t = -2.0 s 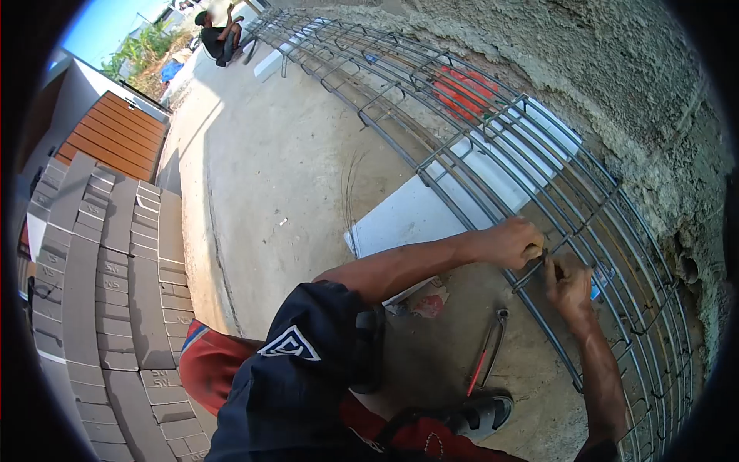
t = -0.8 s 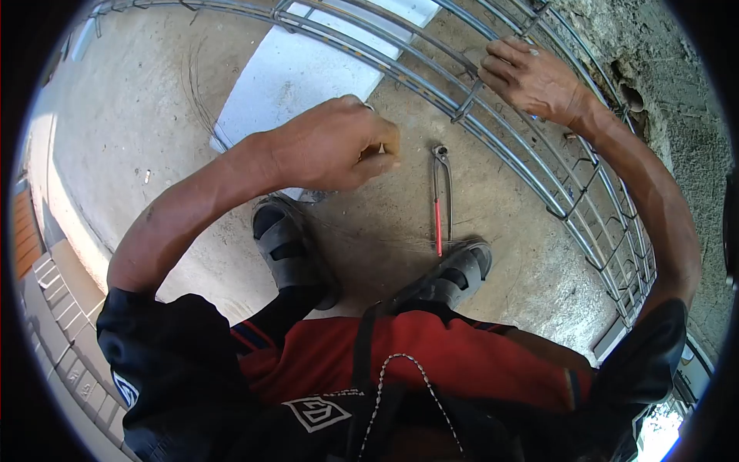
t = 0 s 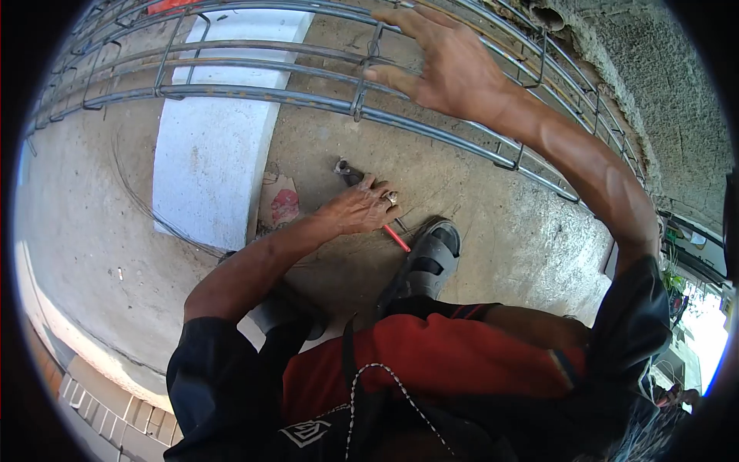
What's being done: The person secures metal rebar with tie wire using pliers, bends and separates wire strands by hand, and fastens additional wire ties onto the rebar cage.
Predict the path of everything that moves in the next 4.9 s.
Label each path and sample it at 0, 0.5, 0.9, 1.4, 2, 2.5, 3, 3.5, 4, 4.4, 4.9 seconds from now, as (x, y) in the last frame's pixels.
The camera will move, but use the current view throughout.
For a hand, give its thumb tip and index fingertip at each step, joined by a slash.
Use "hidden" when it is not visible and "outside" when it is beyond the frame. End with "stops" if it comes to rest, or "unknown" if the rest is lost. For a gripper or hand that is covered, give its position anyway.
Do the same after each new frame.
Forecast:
red-handled pliers: (372, 203) (442, 184) (484, 71) hidden hidden hidden (547, 47) (469, 39) (434, 39) (428, 41) (434, 37)
left hand: (380, 215)/(384, 208) (445, 203)/(470, 191) (524, 146)/(463, 49) unknown
right hand: (380, 66)/(389, 24) (457, 215)/(455, 193) (568, 155)/(558, 109) unknown

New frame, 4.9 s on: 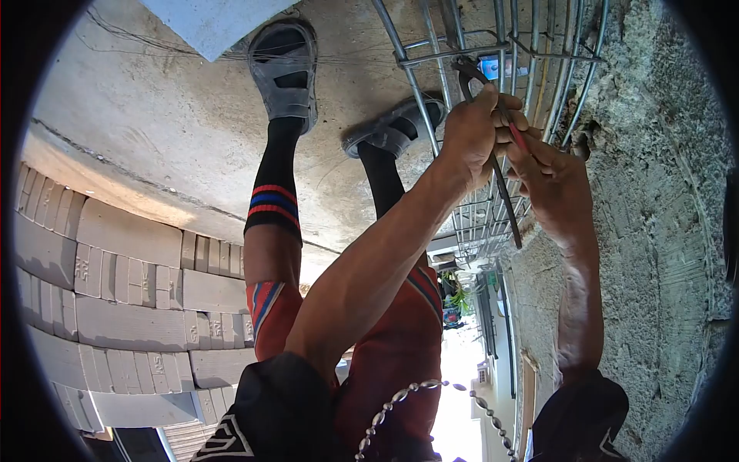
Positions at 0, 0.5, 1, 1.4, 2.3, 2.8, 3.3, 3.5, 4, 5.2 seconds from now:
red-handled pliers: (497, 121) (492, 113) (487, 125) (412, 122) (492, 113) (426, 127) (472, 122) (476, 120) (477, 110) (476, 119)
left hand: (485, 85)/(513, 104) (485, 71)/(512, 103) (495, 83)/(509, 109) (458, 80)/(451, 111) (500, 80)/(503, 104) (459, 88)/(446, 115) (489, 90)/(495, 119) (476, 87)/(491, 113) (463, 76)/(498, 93) (497, 79)/(501, 104)
right hand: (505, 155)/(511, 135) (492, 158)/(529, 135) (513, 152)/(484, 157) (427, 135)/(391, 116) (484, 151)/(486, 183) (402, 144)/(379, 157) (492, 161)/(462, 168) (502, 155)/(482, 162) (494, 150)/(476, 166) (506, 136)/(470, 168)

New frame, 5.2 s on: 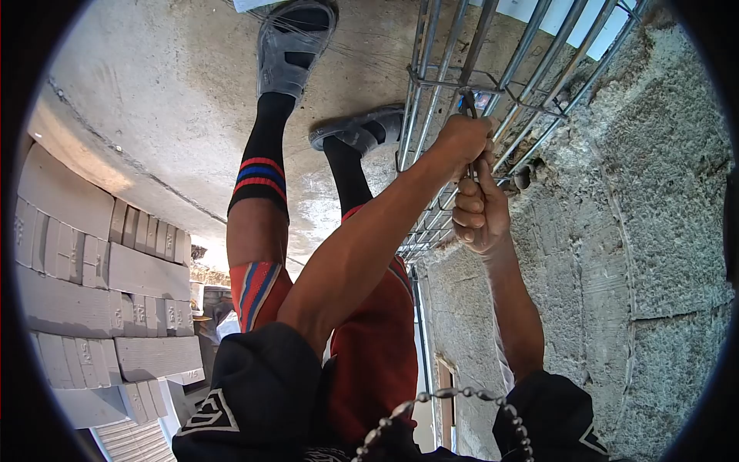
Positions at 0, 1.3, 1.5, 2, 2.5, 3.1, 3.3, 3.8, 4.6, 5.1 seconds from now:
red-handled pliers: (471, 144) (446, 151) (474, 166) (481, 138) (485, 160) (471, 167) (504, 175) (544, 236) (426, 287) (370, 322)
bundle of thin tie wires: (266, 18) (266, 18) (266, 18) (266, 18) (266, 18) (266, 18) (266, 18) (266, 18) (201, 193) (203, 456)
left hand: (493, 118)/(490, 137) (482, 120)/(472, 138) (494, 121)/(490, 139) (496, 116)/(490, 131) (491, 109)/(494, 131) (479, 116)/(469, 135) (478, 140)/(456, 149) (323, 48)/(340, 21) (200, 194)/(187, 201) outside/(226, 458)
right hand: (491, 163)/(465, 182) (443, 155)/(424, 167) (486, 169)/(464, 181) (491, 176)/(492, 179) (467, 187)/(466, 193) (459, 184)/(452, 191) (503, 198)/(473, 193) (528, 244)/(530, 235) (412, 294)/(407, 287) (356, 330)/(350, 318)

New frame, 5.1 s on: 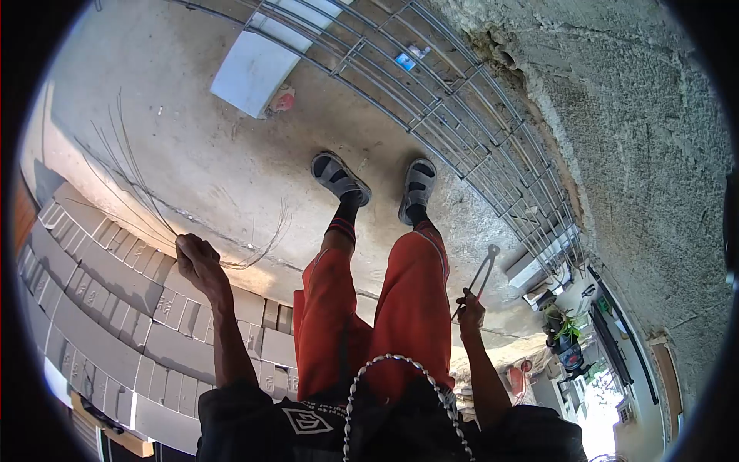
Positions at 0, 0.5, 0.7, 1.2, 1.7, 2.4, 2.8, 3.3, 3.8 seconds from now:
red-handled pliers: (480, 277) (511, 274) (512, 279) (511, 274) (506, 204) (489, 187) stops
bundle of thin tie wires: (187, 240) (237, 368) (310, 420) (366, 430) (344, 402) outside outside outside outside
left hand: (179, 235)/(198, 254) (229, 406)/(259, 389) outside/(363, 450) (391, 458)/(416, 442) (352, 417)/(374, 409) outside outside outside outside
right hand: (469, 293)/(464, 289) (503, 292)/(495, 289) (508, 297)/(501, 298) (510, 292)/(507, 297) (499, 220)/(500, 224) (455, 418)/(450, 413) outside/(467, 461) (519, 454)/(521, 448) (539, 445)/(537, 438)

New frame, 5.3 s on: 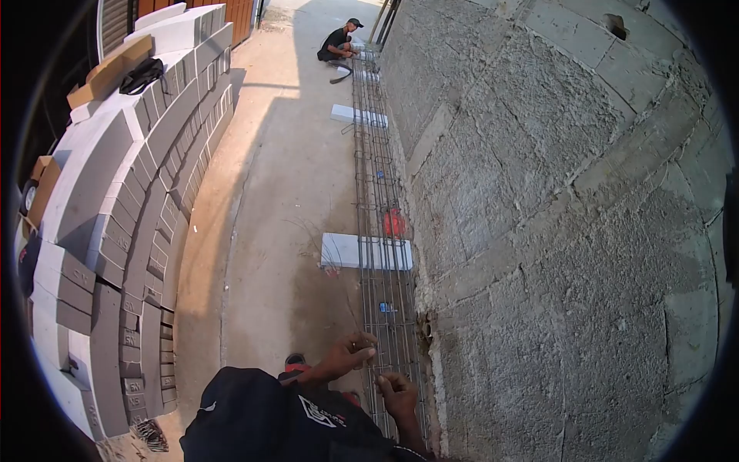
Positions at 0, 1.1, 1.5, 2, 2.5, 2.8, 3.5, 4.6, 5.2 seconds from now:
bundle of thin tie wires: (358, 335) (336, 361) (302, 352) (247, 260) (308, 250) (320, 213) (369, 337) (309, 334) (320, 321)
single tie wire strand: hidden hidden hidden hidden hidden (309, 215) (335, 339) (283, 303) (309, 287)
left hand: (372, 351)/(374, 342) (329, 352)/(343, 355) (293, 345)/(310, 350) (239, 235)/(248, 243) (249, 302)/(251, 311) (255, 290)/(257, 298) (332, 344)/(333, 336) (279, 314)/(281, 319) (300, 300)/(303, 307)
right hand: (380, 378)/(379, 375) (387, 412)/(383, 404) (367, 413)/(364, 408) (305, 348)/(306, 345) (314, 260)/(315, 261) (339, 236)/(340, 236) (368, 378)/(366, 380) (334, 376)/(332, 379) (367, 368)/(362, 370)

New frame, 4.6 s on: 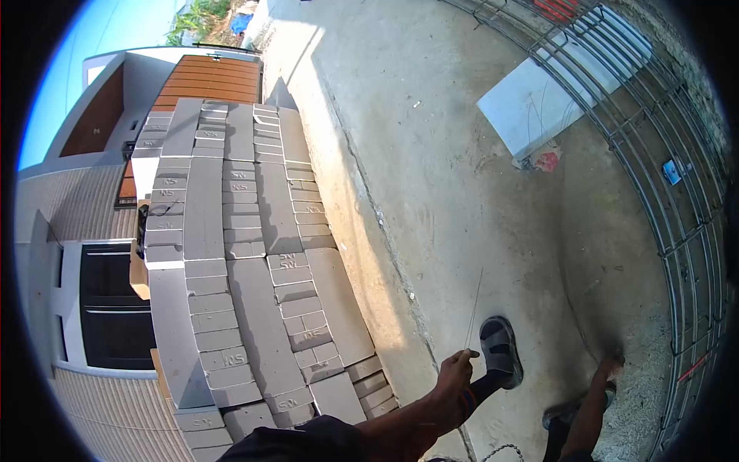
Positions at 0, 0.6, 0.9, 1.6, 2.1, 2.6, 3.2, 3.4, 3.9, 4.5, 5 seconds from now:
single tie wire strand: (473, 318) (456, 332) outside hidden hidden hidden hidden hidden hidden hidden hidden
left hand: (469, 351)/(478, 356) (430, 402)/(452, 408) outside unknown
right hand: (619, 355)/(617, 359) (667, 401)/(657, 405) unknown

